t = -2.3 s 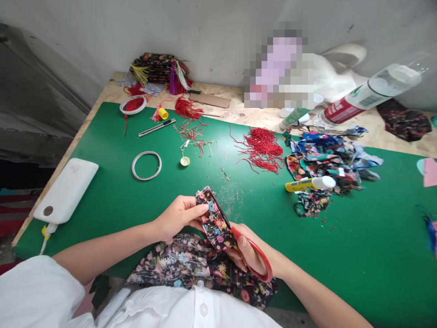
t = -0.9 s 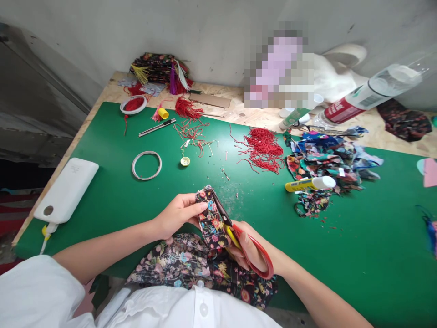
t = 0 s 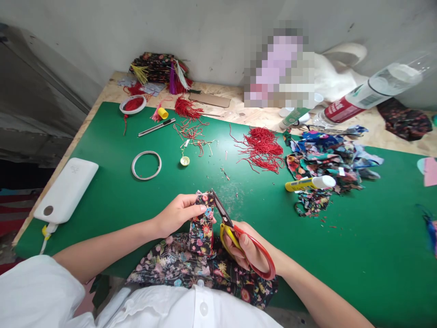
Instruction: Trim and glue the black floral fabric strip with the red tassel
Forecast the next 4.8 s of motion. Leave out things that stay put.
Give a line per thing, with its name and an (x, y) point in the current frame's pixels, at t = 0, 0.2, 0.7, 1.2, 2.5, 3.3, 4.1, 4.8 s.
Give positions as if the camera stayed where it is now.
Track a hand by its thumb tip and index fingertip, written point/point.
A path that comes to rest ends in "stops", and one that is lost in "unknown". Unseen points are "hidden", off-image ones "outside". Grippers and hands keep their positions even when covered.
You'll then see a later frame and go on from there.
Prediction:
black floral fabric strip with red tassel: (201, 224) (201, 225) (194, 211) stops
left hand: (211, 207)/(215, 214) (211, 207)/(217, 209) (208, 198)/(206, 202) (210, 203)/(208, 207) (211, 209)/(206, 211) (210, 210)/(206, 215) (210, 215)/(206, 223) (209, 215)/(206, 222)
right hand: (242, 235)/(233, 245) (242, 233)/(232, 242) (244, 236)/(230, 245) (246, 244)/(233, 246) (246, 249)/(237, 250) (246, 250)/(237, 249) (248, 253)/(241, 252) (243, 252)/(240, 253)

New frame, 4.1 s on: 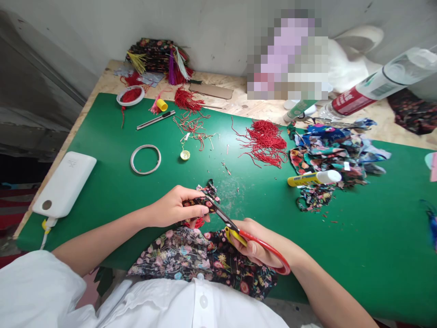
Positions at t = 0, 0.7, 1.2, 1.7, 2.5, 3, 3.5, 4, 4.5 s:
black floral fabric strip with red tassel: (194, 209) (194, 209) (194, 210) (194, 210) (196, 211) (196, 219) (196, 220) (197, 220) (203, 217)
scissors with red and yellow handles: (239, 233) (239, 233) (237, 233) (236, 232) (235, 233) (236, 233) (236, 232) (236, 231) (237, 218)
left hand: (211, 210)/(207, 218) (210, 210)/(207, 217) (211, 212)/(208, 221) (211, 212)/(208, 221) (212, 216)/(210, 224) (212, 208)/(211, 220) (212, 209)/(211, 220) (212, 208)/(209, 219) (214, 217)/(211, 226)
right hand: (250, 249)/(242, 247) (244, 248)/(241, 248) (251, 248)/(237, 245) (243, 245)/(236, 247) (244, 249)/(233, 245) (249, 250)/(234, 245) (247, 246)/(237, 246) (244, 247)/(237, 246) (222, 229)/(232, 230)

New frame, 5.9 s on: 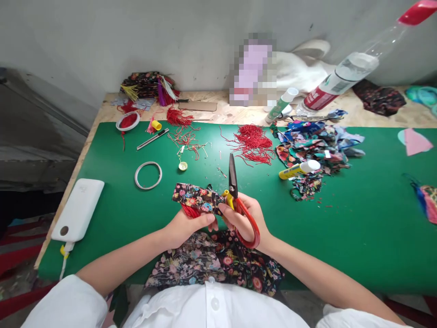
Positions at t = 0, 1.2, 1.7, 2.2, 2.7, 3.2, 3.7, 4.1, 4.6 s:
black floral fabric strip with red tassel: (199, 199) (178, 181) (179, 183) stops
scissors with red and yellow handles: (236, 200) (222, 208) (219, 219) stops
left hand: (215, 215)/(214, 222) (200, 191)/(205, 199) (197, 195)/(204, 212) (202, 196)/(205, 216) (200, 196)/(204, 216) (196, 198)/(200, 221) (193, 197)/(200, 215) stops
right hand: (216, 203)/(229, 211) (218, 230)/(212, 213) (221, 234)/(207, 222) unknown

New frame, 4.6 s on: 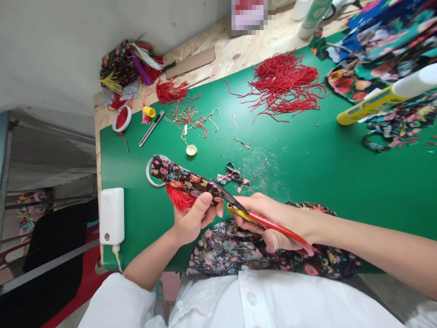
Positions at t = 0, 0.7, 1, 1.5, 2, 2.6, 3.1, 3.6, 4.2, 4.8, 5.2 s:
black floral fabric strip with red tassel: (186, 180) (186, 179) (186, 180) (188, 183) (189, 183) (188, 183) (188, 184) (190, 181) (185, 178) (190, 177) (197, 176)
scissors with red and yellow handles: (249, 215) (248, 212) (248, 212) (249, 214) (249, 214) (247, 212) (246, 212) (249, 201) (247, 211) (247, 211) (249, 163)
left hand: (202, 191)/(218, 209) (202, 189)/(218, 215) (204, 189)/(220, 214) (206, 192)/(222, 219) (208, 193)/(222, 215) (211, 192)/(224, 201) (211, 193)/(224, 200) (211, 191)/(224, 205) (208, 188)/(216, 202) (209, 187)/(215, 205) (206, 184)/(212, 199)
right hand: (275, 248)/(242, 225) (265, 240)/(239, 224) (271, 241)/(238, 224) (272, 247)/(244, 224) (264, 245)/(240, 223) (271, 240)/(246, 221) (262, 241)/(250, 221) (264, 229)/(248, 214) (262, 246)/(236, 218) (256, 243)/(234, 218) (242, 175)/(250, 168)

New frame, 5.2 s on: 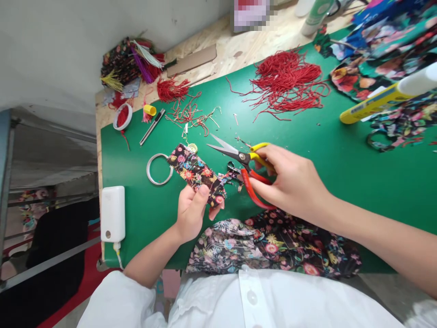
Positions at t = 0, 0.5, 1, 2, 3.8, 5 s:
black floral fabric strip with red tassel: (197, 175) (214, 183) (235, 193) (230, 200) (212, 196) (217, 198)
yellow glue stick: (387, 99) (387, 99) (387, 99) (387, 99) hidden (247, 198)
left hand: (207, 183)/(212, 198) (223, 191)/(219, 206) (216, 187)/(223, 194) (218, 186)/(226, 182) (215, 178)/(216, 188) (220, 194)/(225, 192)
right hand: (242, 174)/(251, 167) (246, 168)/(242, 150) (244, 193)/(250, 202) (239, 197)/(223, 185) unknown

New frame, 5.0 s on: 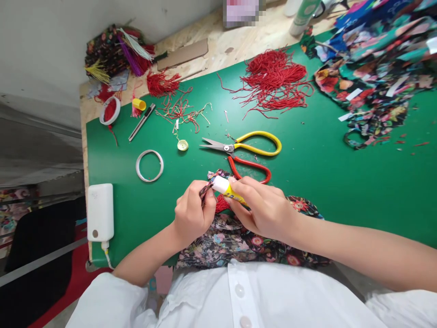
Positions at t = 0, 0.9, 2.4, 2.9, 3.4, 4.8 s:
yellow glue stick: (234, 192) (238, 189) (248, 201) (246, 199) (261, 185) (291, 118)
left hand: (209, 190)/(214, 187) (211, 190)/(215, 188) (208, 186)/(207, 186) (210, 188)/(211, 189) (214, 188)/(214, 192) (218, 185)/(216, 193)
right hand: (232, 193)/(225, 185) (231, 191)/(229, 181) (234, 202)/(237, 196) (231, 200)/(236, 195) (241, 187)/(249, 176) (279, 124)/(269, 124)

